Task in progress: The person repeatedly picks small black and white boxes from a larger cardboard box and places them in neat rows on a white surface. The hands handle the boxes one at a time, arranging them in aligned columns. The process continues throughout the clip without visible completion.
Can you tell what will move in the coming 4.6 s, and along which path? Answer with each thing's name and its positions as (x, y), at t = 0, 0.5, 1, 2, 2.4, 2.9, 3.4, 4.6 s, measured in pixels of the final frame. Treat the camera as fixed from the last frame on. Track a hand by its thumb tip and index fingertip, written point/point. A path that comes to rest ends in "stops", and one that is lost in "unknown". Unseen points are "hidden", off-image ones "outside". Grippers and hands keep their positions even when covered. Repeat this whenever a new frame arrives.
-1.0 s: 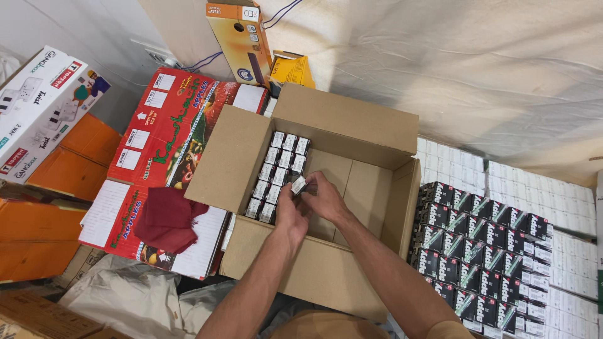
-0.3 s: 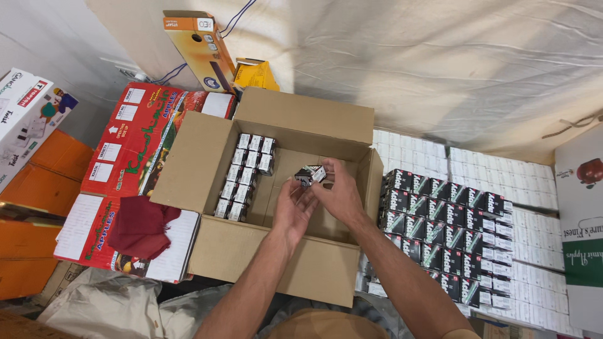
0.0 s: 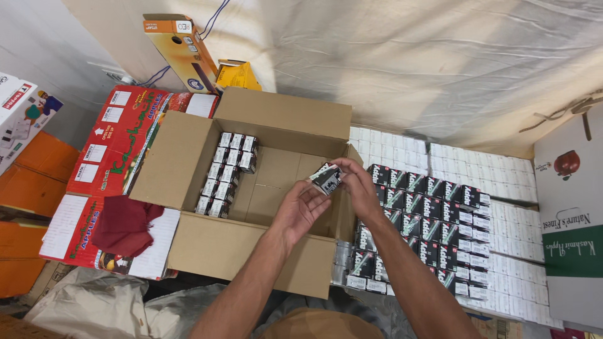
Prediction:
small black and white box: (326, 178) (398, 197) (485, 217) (487, 200) stops
small black and white box: (247, 161) (247, 161) (247, 161) (247, 161) (247, 161) (247, 161) (247, 161) (248, 178)
left hand: (310, 180)/(317, 181) (394, 210)/(384, 194) (491, 237)/(475, 212) (478, 231)/(479, 204) (463, 221)/(469, 193) (383, 211)/(390, 184) (304, 201)/(305, 177) (235, 169)/(235, 170)
right hand: (343, 174)/(332, 161) (410, 219)/(415, 183) (485, 238)/(499, 205) (489, 214)/(499, 190) (504, 218)/(518, 192) (455, 206)/(463, 181) (325, 196)/(330, 173) (249, 190)/(251, 182)

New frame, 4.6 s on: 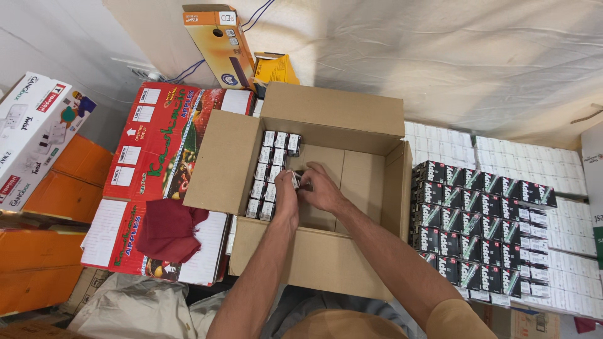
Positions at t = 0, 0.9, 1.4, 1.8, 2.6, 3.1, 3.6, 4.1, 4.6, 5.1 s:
small black and white box: (296, 179) (346, 183) (430, 197) (505, 218) (532, 214) stops
left hand: (290, 170)/(284, 170) (338, 188)/(340, 173) (425, 197)/(421, 176) (505, 217)/(501, 200) (539, 249)/(536, 222) (538, 249)/(537, 221) (529, 234)/(533, 205) (447, 217)/(440, 186) (344, 185)/(331, 171) (300, 150)/(298, 150)
right hand: (301, 192)/(302, 183) (349, 203)/(359, 167) (447, 222)/(453, 180) (515, 241)/(524, 204) (537, 230)/(544, 211) (538, 227)/(541, 209) (553, 224)/(560, 206) (465, 209)/(470, 181) (354, 186)/(353, 163) (303, 163)/(304, 139)

